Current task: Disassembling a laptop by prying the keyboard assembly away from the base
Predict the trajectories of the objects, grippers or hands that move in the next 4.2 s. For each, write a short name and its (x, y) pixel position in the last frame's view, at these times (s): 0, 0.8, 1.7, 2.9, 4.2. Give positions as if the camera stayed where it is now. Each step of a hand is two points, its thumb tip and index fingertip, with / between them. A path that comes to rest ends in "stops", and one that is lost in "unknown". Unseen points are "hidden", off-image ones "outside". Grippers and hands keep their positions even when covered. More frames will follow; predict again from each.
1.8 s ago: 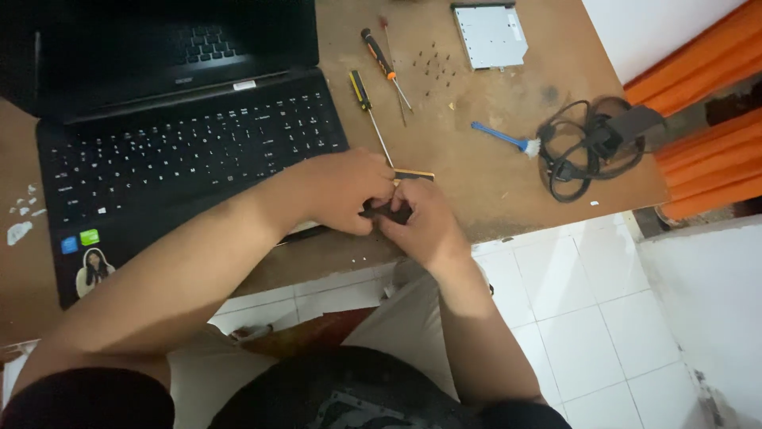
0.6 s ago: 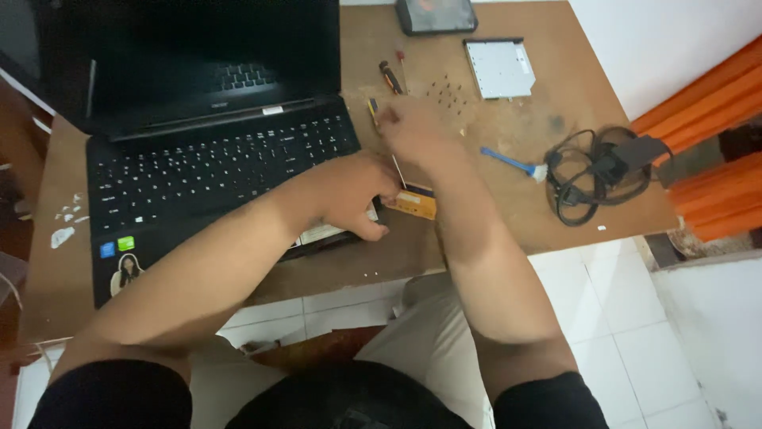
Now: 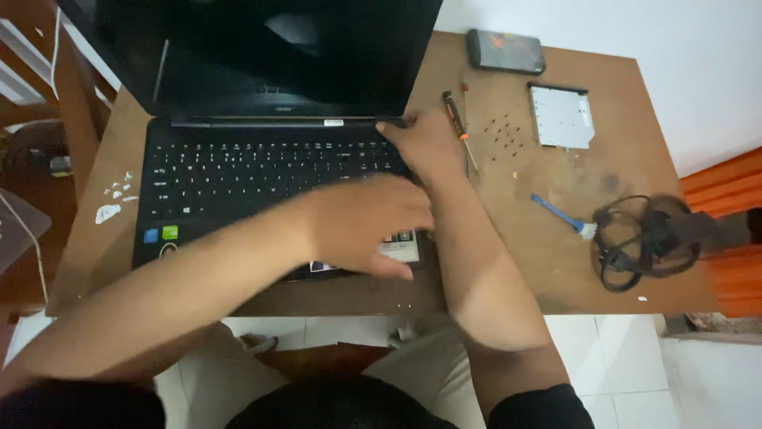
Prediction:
black Acer laptop: (280, 155) (264, 153) (260, 156) (247, 185) (223, 196)
left hand: (407, 268)/(427, 224) (165, 129)/(151, 135) (203, 124)/(139, 89) (173, 151)/(138, 155) (146, 242)/(118, 253)
right hand: (377, 130)/(400, 133) (369, 121)/(397, 134) (368, 117)/(401, 126) (352, 171)/(408, 170) (382, 210)/(419, 207)

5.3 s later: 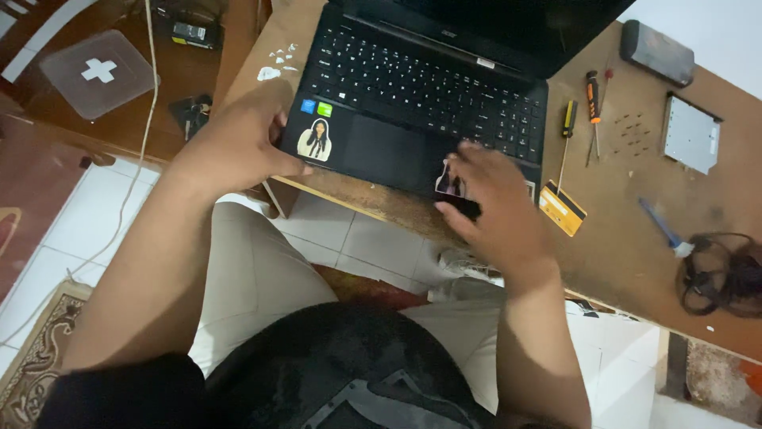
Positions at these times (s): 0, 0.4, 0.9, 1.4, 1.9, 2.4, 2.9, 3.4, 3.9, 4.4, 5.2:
black Acer laptop: (429, 77) (422, 69) (419, 55) (423, 43) (427, 34) (427, 37) (431, 32) (453, 47) (446, 50) (436, 41) (445, 43)
left hand: (311, 172)/(290, 127) (314, 137)/(283, 109) (285, 89)/(287, 49) (280, 76)/(307, 39) (271, 75)/(321, 55) (262, 81)/(311, 57) (260, 88)/(312, 62) (243, 96)/(306, 68) (254, 107)/(301, 75) (251, 94)/(299, 66) (387, 93)/(396, 86)
right hand: (441, 205)/(452, 156) (434, 172)/(430, 134) (455, 146)/(444, 115) (458, 140)/(447, 112) (456, 138)/(450, 110) (347, 86)/(352, 90) (349, 92)/(385, 107) (339, 109)/(343, 127) (350, 118)/(339, 101) (480, 139)/(468, 117) (508, 142)/(496, 105)

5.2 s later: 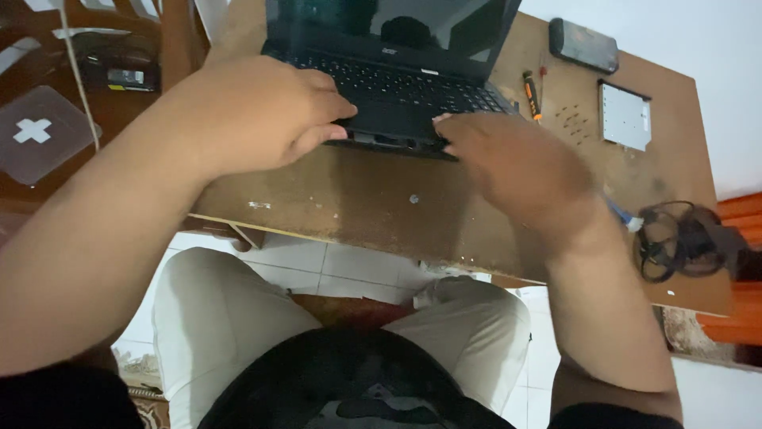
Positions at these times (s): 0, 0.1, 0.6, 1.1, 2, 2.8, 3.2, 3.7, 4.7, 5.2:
black Acer laptop: (383, 74) (385, 74) (388, 73) (388, 76) (394, 72) (398, 74) (392, 75) (391, 75) (375, 89) (373, 85)
left hand: (335, 131)/(343, 120) (331, 132)/(339, 124) (313, 123)/(341, 106) (309, 121)/(342, 110) (258, 128)/(337, 101) (301, 110)/(337, 93) (310, 110)/(341, 93) (319, 131)/(336, 113) (319, 204)/(318, 182) (322, 202)/(309, 176)
right hand: (460, 157)/(442, 124) (491, 159)/(477, 134) (541, 151)/(519, 123) (539, 154)/(517, 126) (518, 222)/(530, 208) (510, 221)/(520, 207) (509, 220)/(520, 205) (508, 220)/(519, 205) (511, 210)/(519, 194) (349, 224)/(350, 147)

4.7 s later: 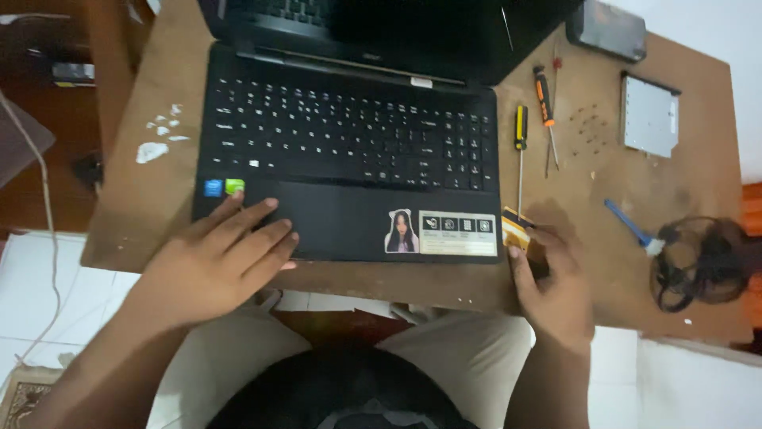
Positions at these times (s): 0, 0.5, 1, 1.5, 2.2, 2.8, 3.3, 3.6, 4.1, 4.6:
left hand: (291, 265)/(288, 239) (294, 267)/(275, 241) (239, 176)/(228, 147) (238, 57)/(222, 69) (234, 43)/(212, 40) (209, 33)/(215, 42) (208, 34)/(215, 44) (216, 34)/(216, 42) (209, 44)/(213, 49) (232, 46)/(215, 46)
right hand: (519, 251)/(528, 229) (329, 283)/(326, 193) (323, 269)/(318, 204) (323, 268)/(322, 212) (313, 263)/(316, 202) (275, 69)/(283, 68) (266, 68)/(258, 68) (255, 71)/(254, 72) (247, 64)/(256, 55) (310, 90)/(289, 70)

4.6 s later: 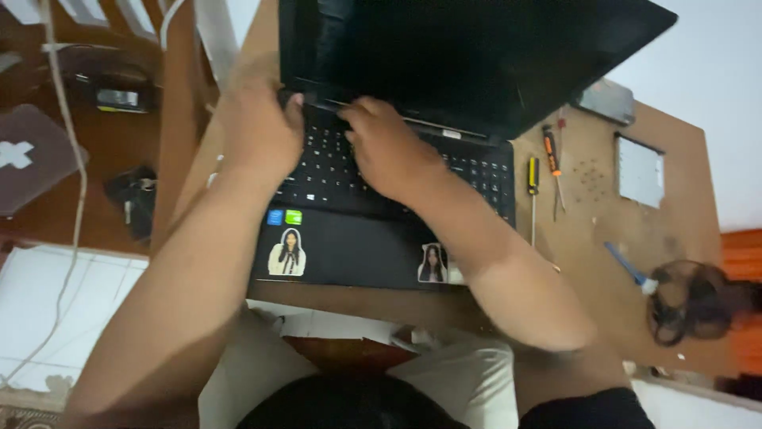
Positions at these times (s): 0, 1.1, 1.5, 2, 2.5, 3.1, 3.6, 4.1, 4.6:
left hand: (296, 96)/(280, 95) (299, 87)/(299, 83) (314, 96)/(309, 83) (365, 135)/(338, 114) (446, 161)/(442, 142) (487, 168)/(486, 151) (491, 167)/(497, 151) (499, 158)/(497, 153) (493, 162)/(500, 144)
right hand: (357, 135)/(341, 118) (520, 147)/(508, 144) (519, 148)/(505, 146) (510, 145)/(509, 151) (510, 147)/(512, 148) (517, 147)/(513, 148) (526, 153)/(521, 152) (526, 169)/(513, 188) (523, 167)/(521, 183)

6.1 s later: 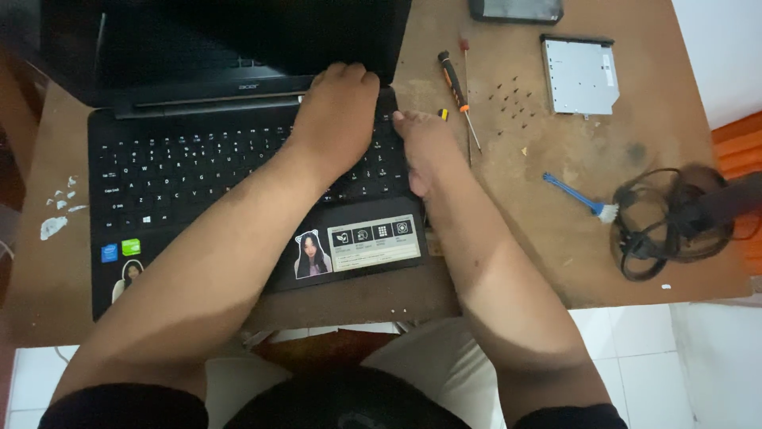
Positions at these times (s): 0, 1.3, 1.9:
left hand: (358, 105)/(369, 96) (358, 106)/(367, 89) (336, 111)/(353, 97)
right hand: (416, 172)/(397, 118) (390, 112)/(396, 126) (395, 112)/(396, 120)

